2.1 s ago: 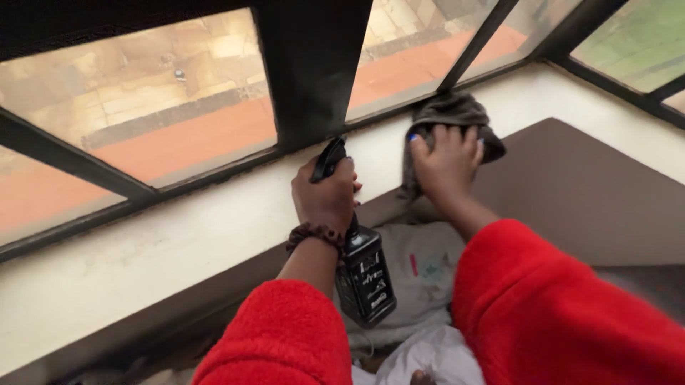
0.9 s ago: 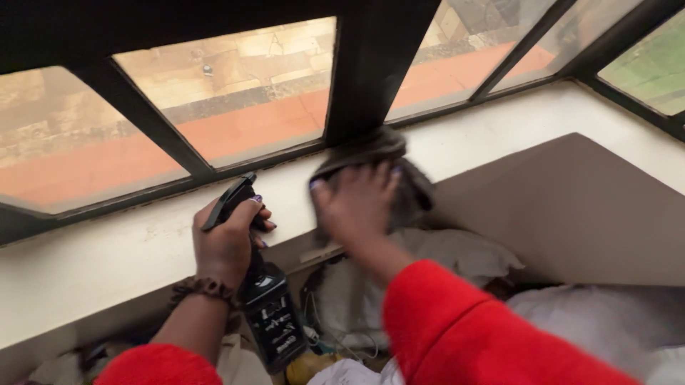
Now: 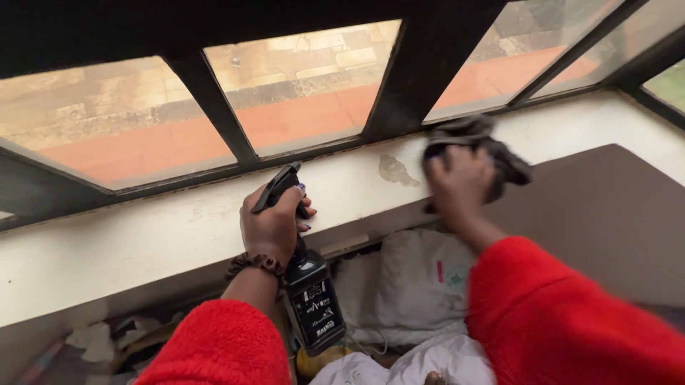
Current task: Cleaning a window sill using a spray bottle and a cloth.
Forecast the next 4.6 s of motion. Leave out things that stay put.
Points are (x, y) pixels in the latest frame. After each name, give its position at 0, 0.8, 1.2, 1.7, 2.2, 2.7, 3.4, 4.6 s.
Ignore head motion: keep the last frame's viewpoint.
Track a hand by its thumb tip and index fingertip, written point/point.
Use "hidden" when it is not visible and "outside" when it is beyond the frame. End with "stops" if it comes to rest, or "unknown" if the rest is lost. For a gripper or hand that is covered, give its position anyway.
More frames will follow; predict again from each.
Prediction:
black spray bottle: (306, 274) (306, 271) (307, 270) (307, 268) (309, 266) (308, 267) (308, 266) (133, 315)
dark gray cloth: (471, 156) (453, 161) (411, 167) (408, 169) (489, 156) (351, 191) (349, 181) (183, 212)
left hand: (295, 186)/(302, 190) (294, 183)/(301, 186) (296, 185)/(303, 188) (294, 181)/(301, 185) (296, 182)/(303, 186) (295, 181)/(298, 184) (295, 177)/(300, 187) (89, 224)/(102, 221)
right hand: (436, 168)/(440, 161) (454, 172)/(443, 153) (379, 184)/(373, 176) (398, 198)/(402, 168) (460, 164)/(485, 155) (353, 219)/(344, 194) (323, 205)/(307, 178) (143, 259)/(126, 229)

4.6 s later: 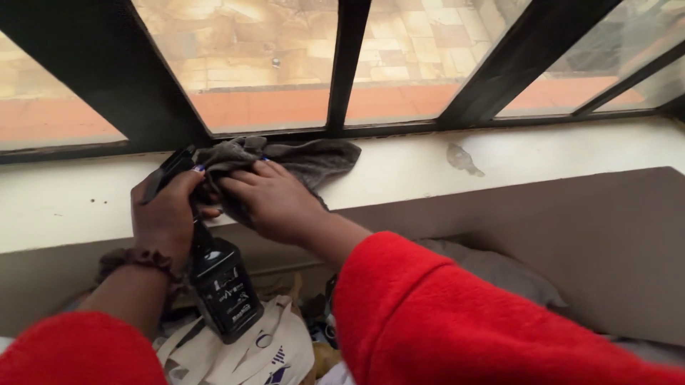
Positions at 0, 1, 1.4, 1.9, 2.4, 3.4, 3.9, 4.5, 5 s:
black spray bottle: (216, 262) (230, 261) (226, 265) (230, 264) (232, 265) (231, 263) stops
dark gray cloth: (273, 173) (276, 171) (337, 181) (314, 174) (279, 179) (290, 177) (479, 165) (285, 177) (510, 165)
right hand: (233, 210)/(222, 180) (231, 207)/(221, 182) (344, 208)/(322, 188) (304, 206)/(283, 185) (262, 211)/(243, 186) (245, 204)/(241, 181) (459, 179)/(463, 172) (235, 213)/(232, 189) (496, 180)/(500, 164)

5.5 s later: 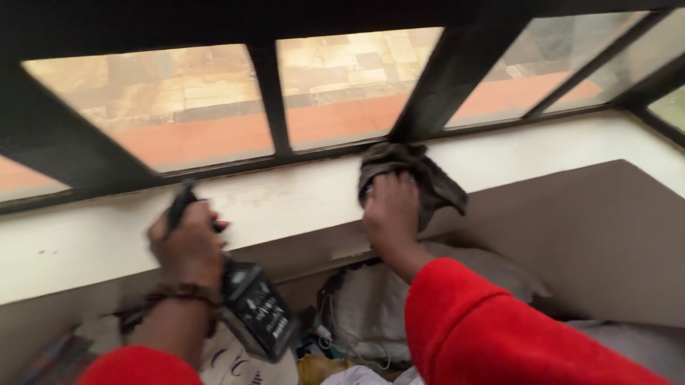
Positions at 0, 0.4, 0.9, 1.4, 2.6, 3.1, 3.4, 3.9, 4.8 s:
black spray bottle: (242, 287) (411, 271) (447, 257) (486, 239) (537, 210) (548, 211) (551, 210) (560, 211) (585, 201)
dark gray cloth: (407, 182) (519, 160) (515, 162) (526, 158) (604, 139) outside outside (632, 148) outside
left hand: (202, 200)/(208, 206) (421, 181)/(416, 191) (458, 171)/(454, 183) (503, 160)/(501, 170) (541, 140)/(541, 149) (549, 143)/(549, 153) (551, 144)/(549, 153) (554, 143)/(554, 153) (596, 133)/(591, 141)
right hand: (370, 192)/(376, 180) (501, 174)/(512, 157) (461, 160)/(489, 155) (504, 182)/(500, 156) (578, 161)/(578, 132) outside (638, 173)/(644, 181) (583, 152)/(591, 147) outside

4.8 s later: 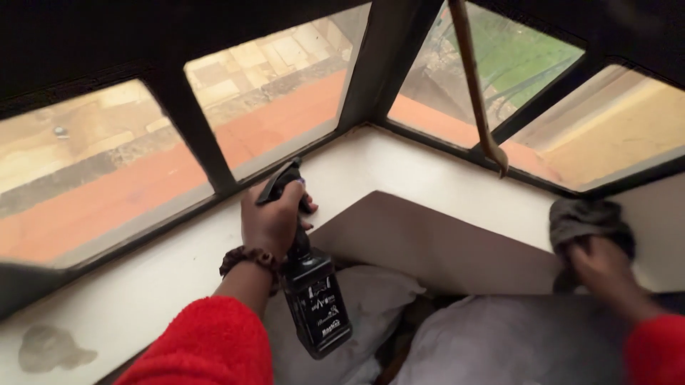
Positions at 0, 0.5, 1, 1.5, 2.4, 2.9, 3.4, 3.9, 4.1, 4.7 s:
black spray bottle: (310, 274) (316, 266) (317, 267) (321, 267) (312, 269) (231, 336) (150, 383) (145, 384) (149, 382) outside
dark gray cloth: (590, 232) (437, 177) (593, 243) (512, 220) (401, 163) (356, 164) (207, 242) (364, 162) (353, 165) (218, 236)
left hand: (298, 179)/(306, 186) (299, 180)/(306, 187) (300, 181)/(307, 186) (304, 181)/(308, 186) (295, 178)/(304, 188) (227, 231)/(237, 240) (120, 279)/(141, 284) (112, 281)/(136, 280) (115, 277)/(138, 275) outside/(10, 335)
right hand: (561, 236)/(564, 227) (410, 182)/(426, 186) (580, 259)/(587, 255) (481, 210)/(491, 218) (386, 155)/(392, 161) (329, 165)/(350, 143) (158, 276)/(191, 230) (333, 164)/(366, 153) (320, 158)/(353, 149) (172, 259)/(210, 222)

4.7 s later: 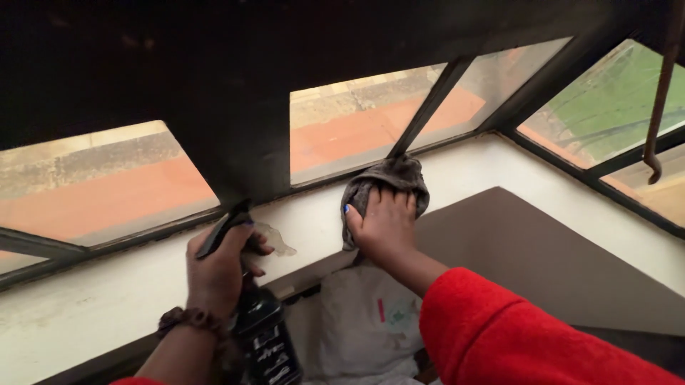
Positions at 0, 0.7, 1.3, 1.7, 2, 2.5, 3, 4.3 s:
black spray bottle: (258, 312) (265, 312) (274, 319) (265, 319) (267, 317) (145, 370) outside outside
dark gray cloth: (383, 198) (332, 222) (397, 195) (344, 218) (425, 186) (213, 253) (289, 255) (136, 302)
left hand: (250, 222)/(261, 229) (243, 224)/(255, 230) (252, 230)/(263, 237) (242, 229)/(253, 236) (244, 226)/(253, 235) (117, 268)/(135, 274) outside/(11, 327) outside/(6, 337)
right hand: (349, 207)/(375, 187) (314, 251)/(322, 228) (372, 188)/(388, 194) (344, 238)/(346, 213) (398, 180)/(423, 173) (174, 294)/(197, 269) (275, 291)/(277, 254) (83, 345)/(93, 306)

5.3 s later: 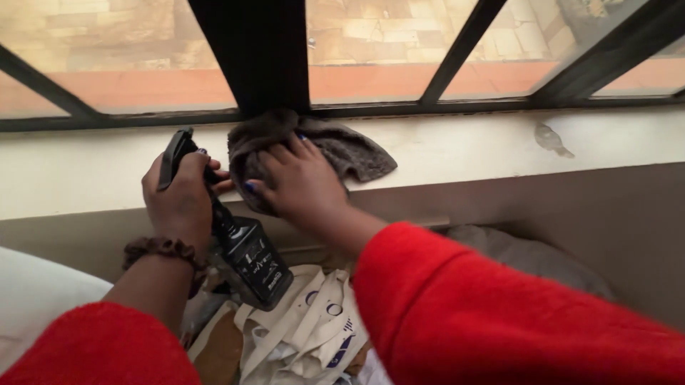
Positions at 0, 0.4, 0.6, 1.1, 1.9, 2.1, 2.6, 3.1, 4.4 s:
black spray bottle: (241, 237) (216, 238) (214, 235) (213, 236) (204, 233) (213, 236) (151, 242) (127, 243) (173, 247)
dark gray cloth: (303, 156) (450, 154) (457, 154) (258, 151) (314, 154) (246, 151) (338, 161) (248, 160) (189, 157)
left hand: (197, 153)/(205, 157) (173, 149)/(182, 157) (169, 144)/(180, 150) (166, 145)/(179, 151) (163, 148)/(182, 153) (161, 149)/(169, 154) (85, 149)/(100, 156) (65, 151)/(80, 157) (106, 155)/(120, 163)
right hand: (254, 183)/(264, 154) (440, 177)/(431, 143) (438, 181)/(436, 148) (218, 210)/(219, 153) (297, 201)/(295, 159) (221, 185)/(209, 151) (346, 193)/(327, 160) (221, 220)/(233, 168) (179, 191)/(147, 158)

